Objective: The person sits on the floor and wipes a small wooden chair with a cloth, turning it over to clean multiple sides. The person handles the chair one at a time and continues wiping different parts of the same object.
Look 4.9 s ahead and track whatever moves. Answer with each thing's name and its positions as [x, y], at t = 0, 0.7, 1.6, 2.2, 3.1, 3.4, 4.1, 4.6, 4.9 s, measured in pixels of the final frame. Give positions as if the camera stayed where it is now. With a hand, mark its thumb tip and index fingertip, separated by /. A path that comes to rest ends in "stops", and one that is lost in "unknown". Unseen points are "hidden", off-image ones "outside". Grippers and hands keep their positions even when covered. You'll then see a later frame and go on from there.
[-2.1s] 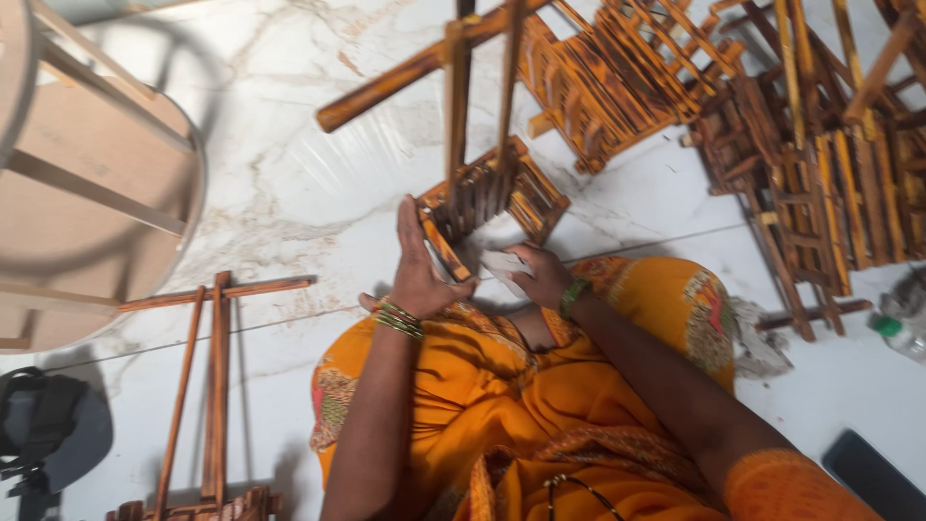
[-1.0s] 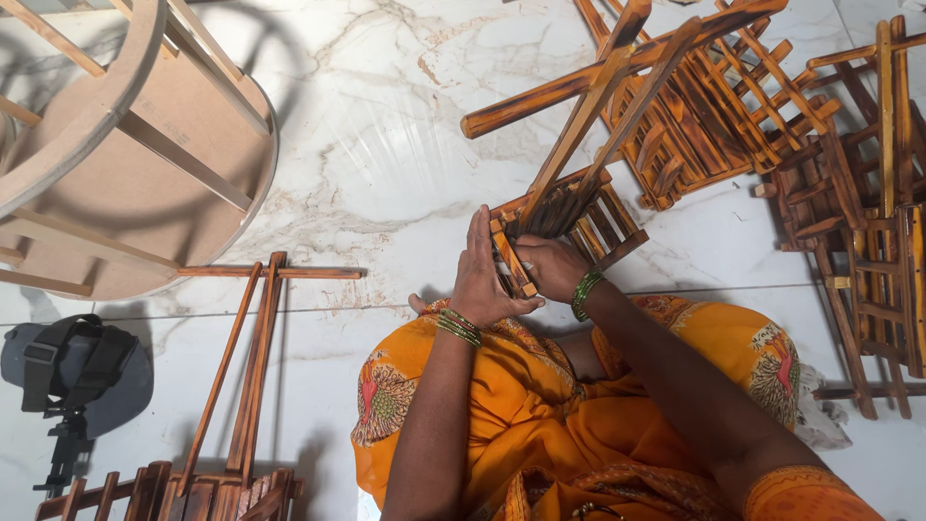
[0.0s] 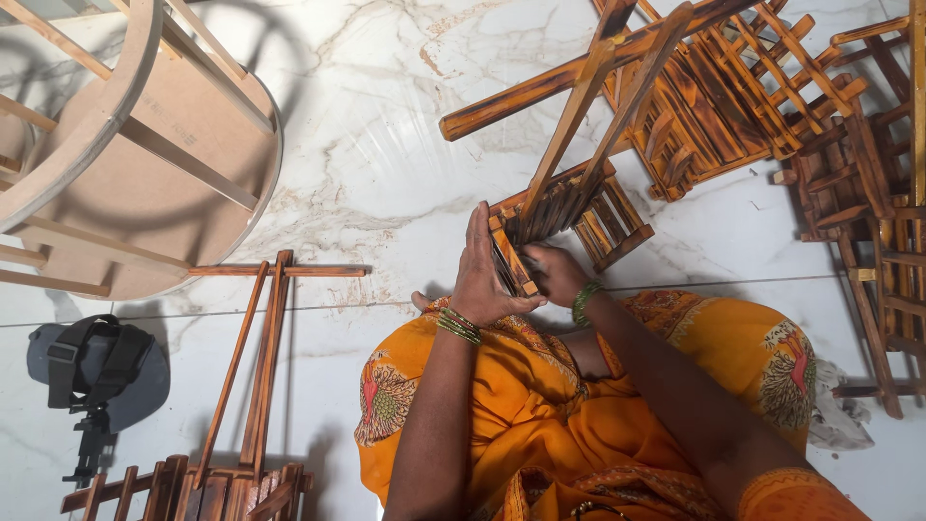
small varnished slatted wooden chair with long poles: [561, 200] [569, 200] [579, 196] [556, 192] [545, 201] [538, 200] [540, 194] stops
small whitish wiping cloth: hidden hidden hidden [599, 245] [618, 234] [607, 250] [606, 227] [580, 230] [590, 233]
left hand: [547, 304]/[481, 201] [547, 309]/[488, 204] [550, 303]/[494, 203] [519, 268]/[508, 209] [503, 269]/[501, 207] [498, 262]/[492, 207] stops
right hand: [515, 272]/[500, 244] [522, 282]/[504, 261] [527, 289]/[513, 262] [625, 261]/[593, 253] [628, 257]/[614, 234] [615, 265]/[604, 243] [620, 251]/[603, 231] [594, 277]/[584, 258] [607, 269]/[598, 249]

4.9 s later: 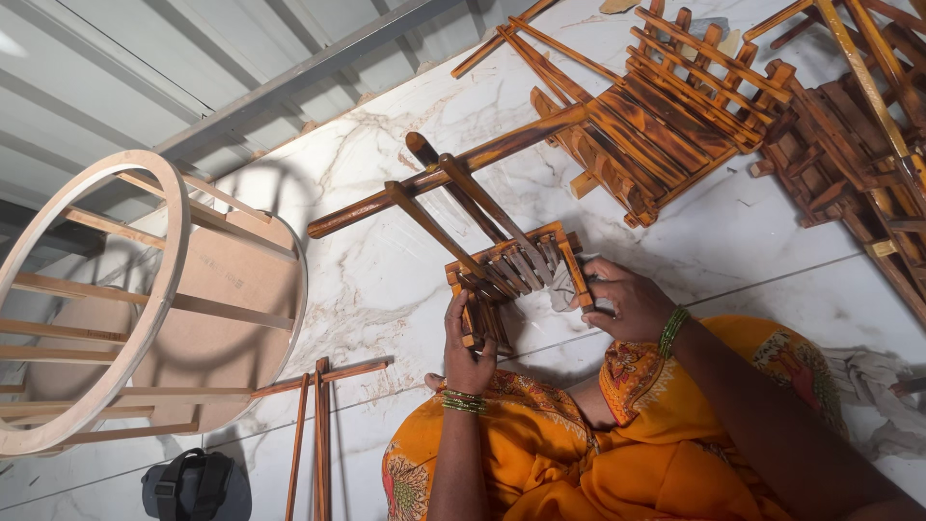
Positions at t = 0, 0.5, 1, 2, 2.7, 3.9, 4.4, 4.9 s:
small varnished slatted wooden chair with long poles: [509, 263] [511, 263] [515, 262] [523, 255] [527, 262] [541, 268] [547, 266] [550, 266]
small whitish wiping cloth: [563, 289] [566, 288] [568, 294] [581, 272] [587, 277] [619, 293] [590, 319] [595, 319]
left hand: [489, 340]/[461, 292] [491, 340]/[461, 297] [465, 326]/[443, 275] [484, 297]/[482, 286] [493, 315]/[485, 295] [517, 350]/[505, 307] [524, 348]/[516, 310] [529, 349]/[519, 312]
right hand: [589, 321]/[575, 303] [589, 325]/[572, 308] [595, 325]/[578, 307] [601, 298]/[596, 283] [606, 302]/[601, 284] [616, 330]/[621, 304] [602, 363]/[611, 341] [609, 365]/[617, 341]

